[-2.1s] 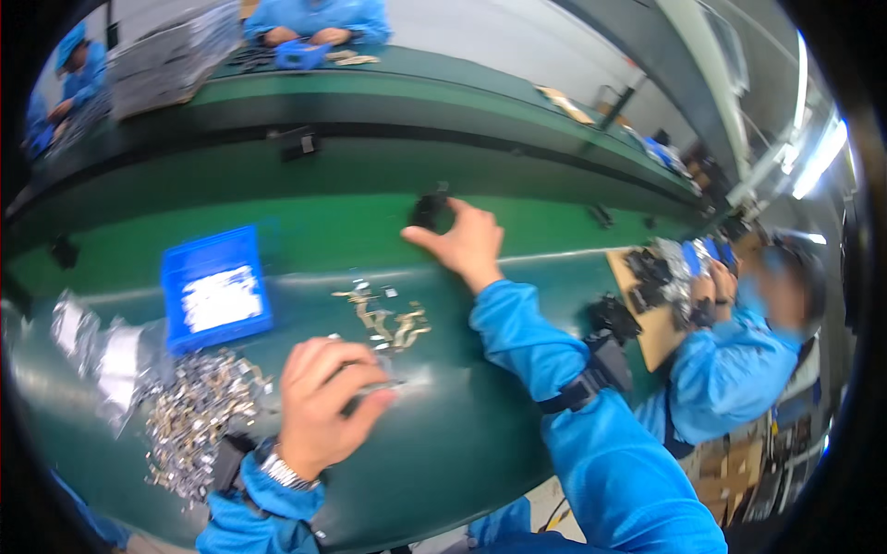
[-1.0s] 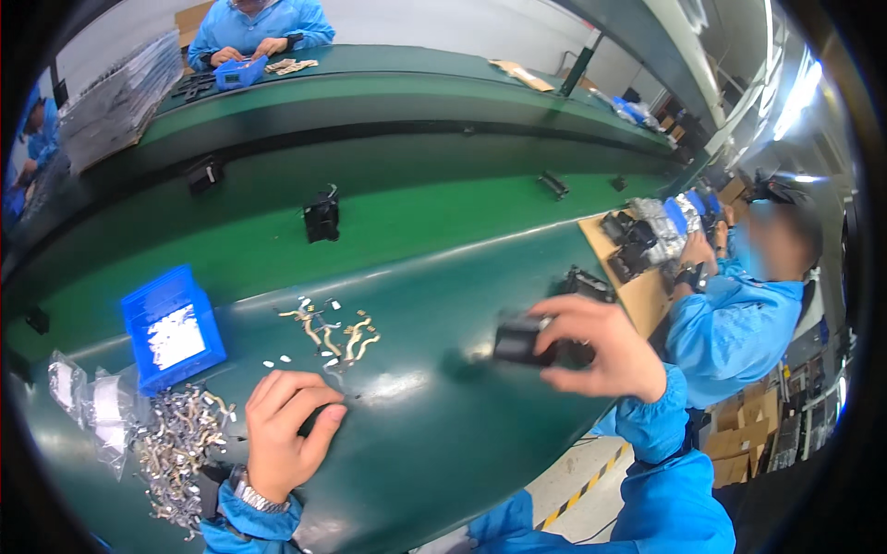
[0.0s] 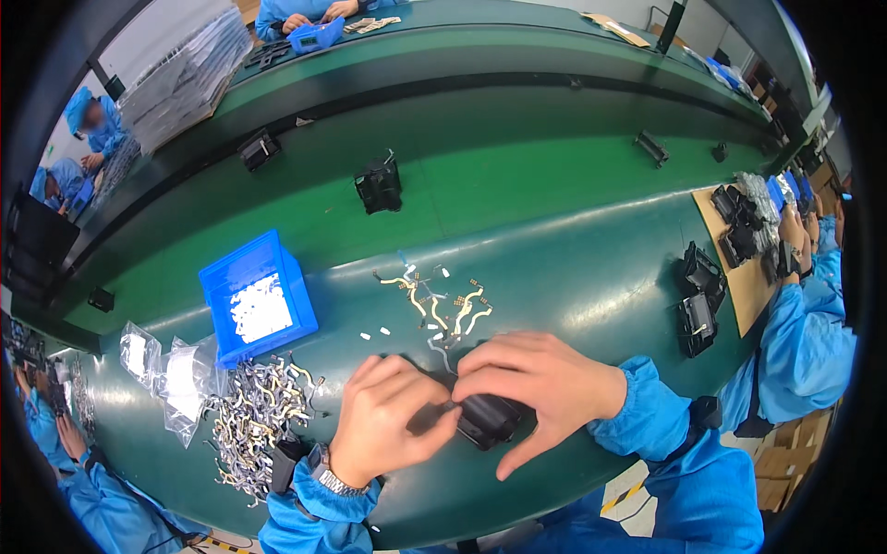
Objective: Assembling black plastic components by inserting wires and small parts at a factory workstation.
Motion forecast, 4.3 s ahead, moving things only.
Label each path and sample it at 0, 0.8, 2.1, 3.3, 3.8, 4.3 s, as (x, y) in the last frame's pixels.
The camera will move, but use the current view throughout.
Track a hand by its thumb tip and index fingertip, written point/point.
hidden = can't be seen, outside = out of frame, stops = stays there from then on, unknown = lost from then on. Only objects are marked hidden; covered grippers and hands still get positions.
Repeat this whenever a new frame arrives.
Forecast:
bent metal contact strip with spring: (443, 355) (457, 351) (486, 373) (476, 387) (483, 392) (475, 444)
left hand: (453, 410)/(443, 403) (420, 342)/(421, 338) (449, 387)/(444, 379) (461, 396)/(453, 387) (462, 417)/(445, 377) (468, 442)/(473, 396)
right hand: (491, 445)/(463, 390) (488, 365)/(480, 340) (474, 390)/(475, 383) (487, 400)/(481, 386) (520, 404)/(517, 392) (530, 451)/(526, 447)

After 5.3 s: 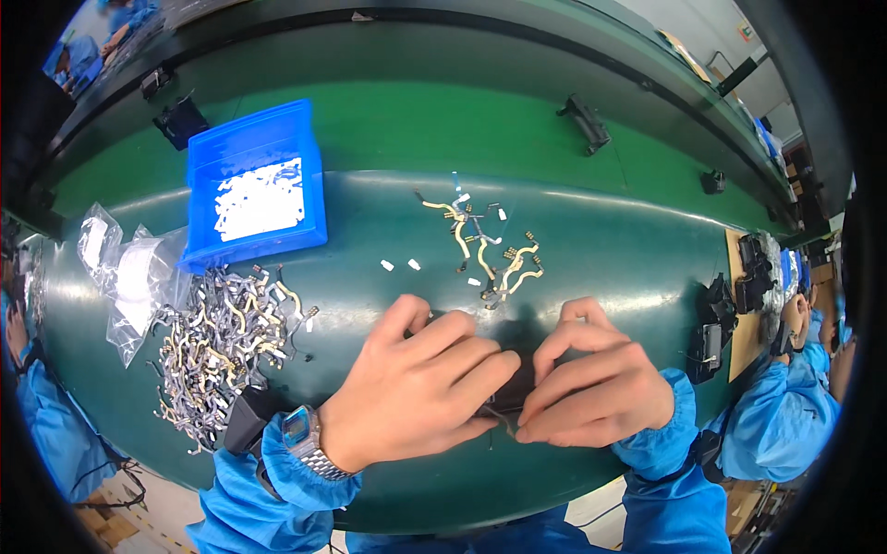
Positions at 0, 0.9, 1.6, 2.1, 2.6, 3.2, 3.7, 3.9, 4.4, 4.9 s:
black plastic housing: (510, 388) (495, 384) (503, 389) (507, 382) (493, 335) (490, 327) (501, 316) (573, 115) (353, 100) (353, 100)
bent metal contact strip with spring: (503, 420) (487, 404) hidden hidden hidden hidden hidden hidden hidden hidden
left hand: (481, 423)/(507, 366) (458, 402)/(464, 386) (446, 388)/(450, 379) (445, 355)/(454, 344) (476, 396)/(477, 381) (486, 390)/(481, 370) (486, 365)/(490, 323) (487, 356)/(489, 300) (464, 357)/(459, 326) (456, 350)/(460, 341)
right hand: (536, 438)/(528, 437) (506, 417)/(500, 410) (491, 418)/(478, 365) (501, 412)/(476, 353) (507, 396)/(511, 378) (509, 388)/(514, 380) (518, 320)/(471, 275) (539, 134)/(572, 111) (604, 271)/(645, 193) (678, 305)/(691, 265)

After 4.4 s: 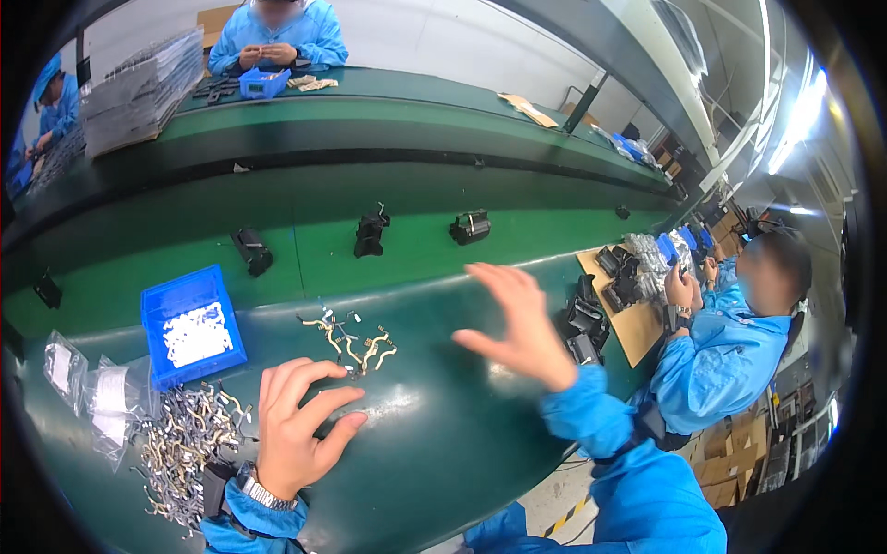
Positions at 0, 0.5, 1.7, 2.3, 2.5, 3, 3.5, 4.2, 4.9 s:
black plastic housing: hidden (570, 316) (394, 414) (361, 409) (362, 435) (368, 432) (386, 443) stops
black plastic housing: hidden hidden (429, 417) (445, 420) (443, 420) (438, 401) (432, 424) stops
bent metal contact strip with spring: hidden hidden (380, 343) (380, 343) (380, 343) (380, 343) (379, 343) (395, 409) (389, 420)
left hand: (362, 419)/(352, 398) (357, 416)/(357, 409) (380, 445)/(365, 405) (327, 428)/(331, 379) (338, 434)/(334, 415) (322, 425)/(312, 403) (360, 439)/(350, 409) (376, 420)/(380, 405) (366, 446)/(380, 426)
right hand: (461, 333)/(475, 265) (553, 333)/(554, 298) (410, 423)/(402, 389) (434, 421)/(400, 388) (430, 423)/(394, 402) (438, 411)/(430, 388) (404, 348)/(402, 339) (414, 413)/(403, 411) (394, 433)/(393, 418)

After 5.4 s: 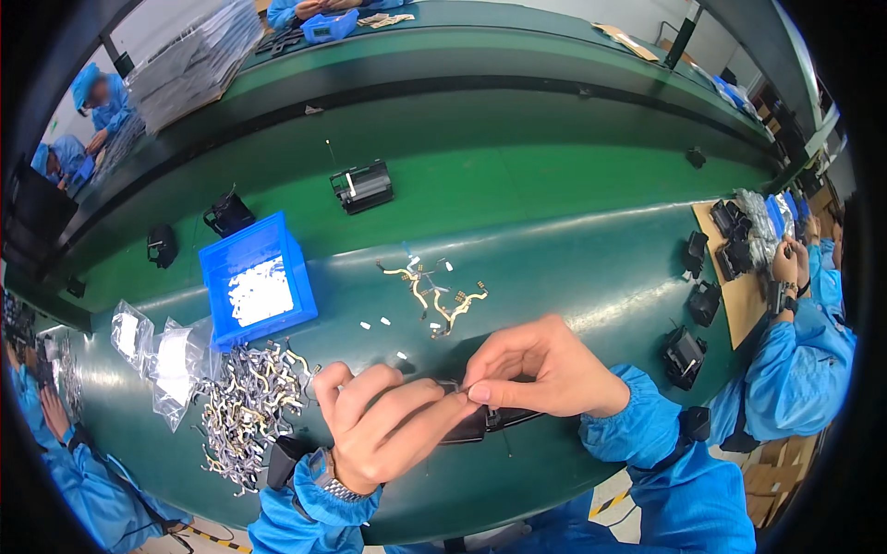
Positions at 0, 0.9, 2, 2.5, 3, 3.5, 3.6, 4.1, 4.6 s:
black plastic housing: (464, 427) (464, 427) (464, 427) (444, 409) (451, 408) (450, 410) (449, 410) (466, 394) (459, 389)
bent metal contact strip with spring: (462, 391) (475, 359) (459, 389) (439, 421) (439, 451) (436, 437) (434, 436) (439, 425) (440, 416)
left hand: (456, 409)/(454, 403) (326, 341)/(328, 337) (448, 408)/(424, 368) (425, 434)/(429, 390) (429, 436)/(433, 393) (428, 437)/(435, 394) (430, 436)/(435, 394) (452, 425)/(444, 386) (434, 419)/(428, 410)
right hand: (474, 398)/(465, 387) (479, 379)/(478, 367) (480, 408)/(474, 387) (485, 447)/(475, 438) (499, 457)/(481, 458) (491, 447)/(478, 444) (491, 449)/(475, 446) (480, 439)/(463, 433) (468, 423)/(459, 414)

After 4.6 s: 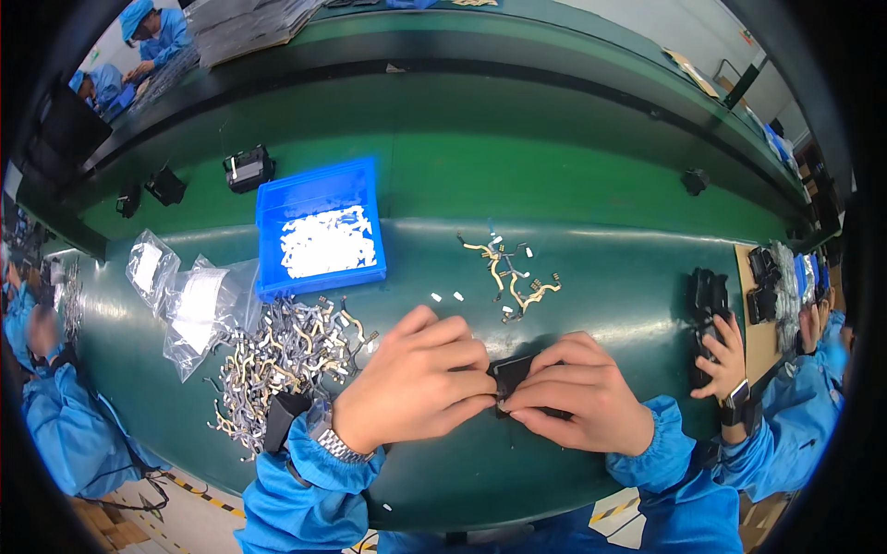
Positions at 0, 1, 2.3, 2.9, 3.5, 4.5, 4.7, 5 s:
black plastic housing: (516, 378) (521, 391) (531, 372) (525, 363) (521, 358) (518, 351) stops
left hand: (481, 405)/(480, 395) (474, 387)/(477, 379) (494, 403)/(500, 392) (502, 412)/(498, 398) (502, 408)/(495, 396) (505, 400)/(496, 388) stops
right hand: (516, 414)/(511, 404) (521, 418)/(500, 365) (518, 412)/(524, 394) (519, 413)/(531, 402) (524, 415)/(530, 405) (527, 403)/(529, 389) stops

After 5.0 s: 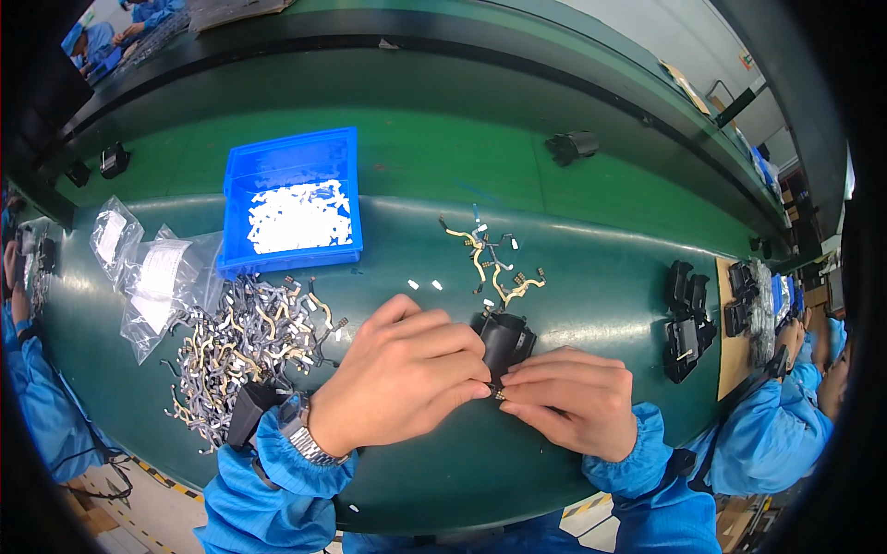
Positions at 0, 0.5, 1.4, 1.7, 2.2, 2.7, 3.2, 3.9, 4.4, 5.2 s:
black plastic housing: (504, 345) (508, 346) (616, 166) (625, 155) stops
bent metal contact strip with spring: (521, 288) (521, 288) (521, 288) (521, 288) (540, 341) (532, 394) (533, 378) (537, 372) (542, 363) (520, 383)
left hand: (485, 395)/(474, 384) (478, 366)/(473, 354) (485, 359)/(479, 327) (467, 346)/(458, 318) (515, 344)/(518, 329) (518, 395)/(520, 381) (524, 389)/(519, 369) (508, 370)/(509, 363) (269, 221)/(297, 183) (506, 387)/(501, 366)
right hand: (505, 407)/(512, 389) (505, 391)/(502, 373) (588, 173)/(626, 161) (535, 277)/(531, 251) (548, 345)/(555, 333) (537, 397)/(533, 382) (541, 383)/(533, 360) (534, 383)/(548, 350) (542, 379)/(556, 358) (529, 407)/(533, 383)

